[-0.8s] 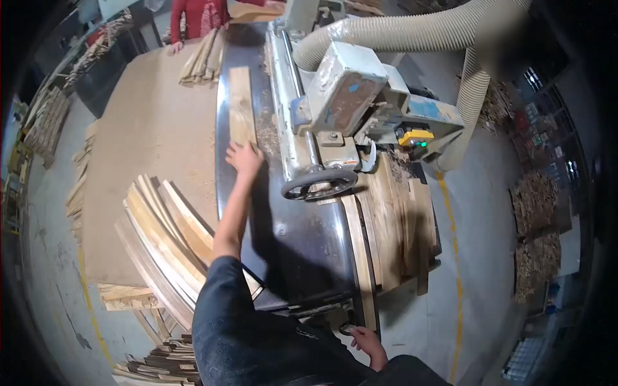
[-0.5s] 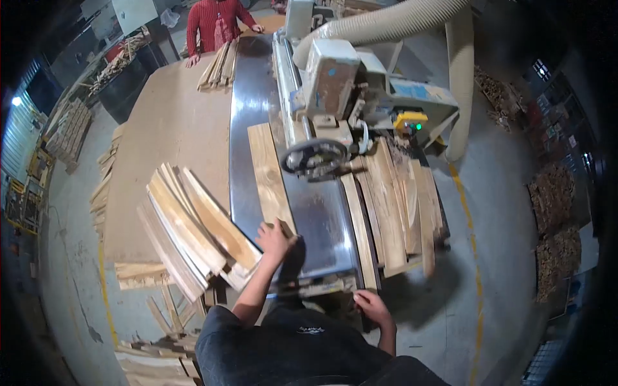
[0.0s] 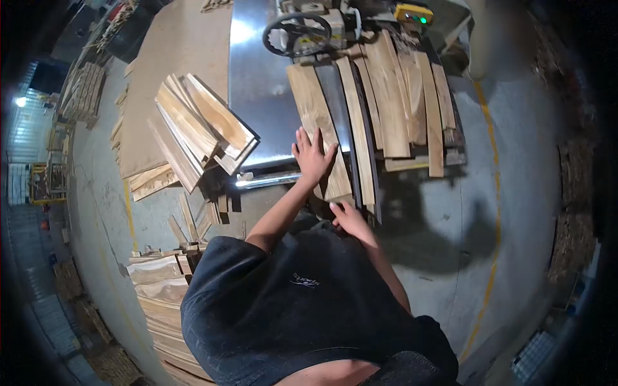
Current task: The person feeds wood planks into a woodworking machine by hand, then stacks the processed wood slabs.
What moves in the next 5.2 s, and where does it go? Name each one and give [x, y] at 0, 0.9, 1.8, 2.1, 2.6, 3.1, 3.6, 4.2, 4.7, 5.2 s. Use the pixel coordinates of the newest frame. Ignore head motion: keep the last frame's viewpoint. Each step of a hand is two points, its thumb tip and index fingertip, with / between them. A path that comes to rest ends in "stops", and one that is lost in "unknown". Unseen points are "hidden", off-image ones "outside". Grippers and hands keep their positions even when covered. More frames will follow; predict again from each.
tan wood plank with a knot: [318, 130] [319, 124] [315, 122] [315, 116] [299, 79] [296, 73] [294, 62] stops
pale yellow wood plank: [185, 124] [185, 124] [185, 124] [185, 124] [185, 124] [185, 124] [225, 133] [329, 128] [316, 90] [306, 67]
left hand: [335, 146]/[316, 128] [314, 143]/[312, 139] [327, 147]/[319, 131] [327, 139]/[319, 124] [310, 90]/[307, 81] [215, 87]/[207, 86] [217, 147]/[229, 138] [339, 144]/[334, 130] [307, 86]/[307, 79] [204, 124]/[194, 128]
right hand: [332, 205]/[338, 207] [322, 211]/[319, 194] [331, 184]/[340, 170] [330, 174]/[339, 161] [322, 128]/[332, 119] [316, 93]/[331, 87] [301, 145]/[299, 145] [339, 184]/[320, 188] [333, 119]/[325, 132] [318, 99]/[311, 105]

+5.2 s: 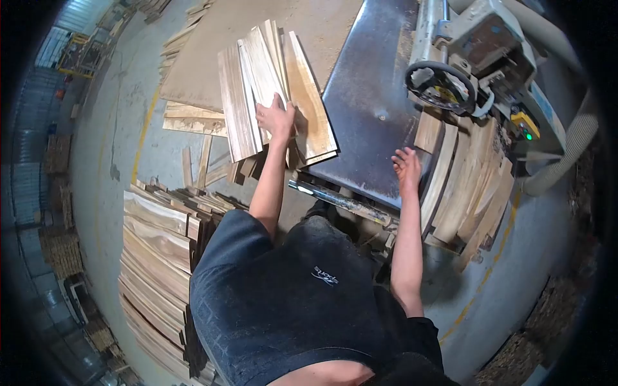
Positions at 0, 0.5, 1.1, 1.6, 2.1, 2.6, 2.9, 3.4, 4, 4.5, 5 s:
tan wood plank with a knot: [422, 109] [422, 109] [422, 109] [422, 109] [422, 109] [422, 109] [422, 109] [422, 109] [364, 69] [382, 164] [409, 194]
whitish wood plank: [265, 79] [344, 163] [412, 178] [420, 145] [431, 126] [431, 126] hidden hidden hidden hidden hidden
brown wood plank with a white edge: hidden [273, 82] [273, 82] [273, 82] [280, 97] [366, 183] [404, 195] [419, 161] [426, 134] [437, 130] hidden
left hand: [291, 103]/[275, 98] [350, 202]/[348, 182] [412, 206]/[415, 186] [368, 90]/[366, 76] [277, 104]/[296, 95] [367, 210]/[364, 189] [397, 222]/[400, 199] [415, 150]/[416, 141] [339, 86]/[361, 97] [360, 201]/[364, 191] [385, 229]/[393, 213]
right hand: [415, 152]/[404, 150] [365, 233]/[355, 222] [389, 225]/[374, 231] [416, 171]/[404, 179] [411, 143]/[400, 141] [353, 247]/[349, 243] [373, 247]/[369, 245] [403, 194]/[390, 199] [419, 147]/[409, 148] [369, 217]/[358, 213] [377, 246]/[371, 240]

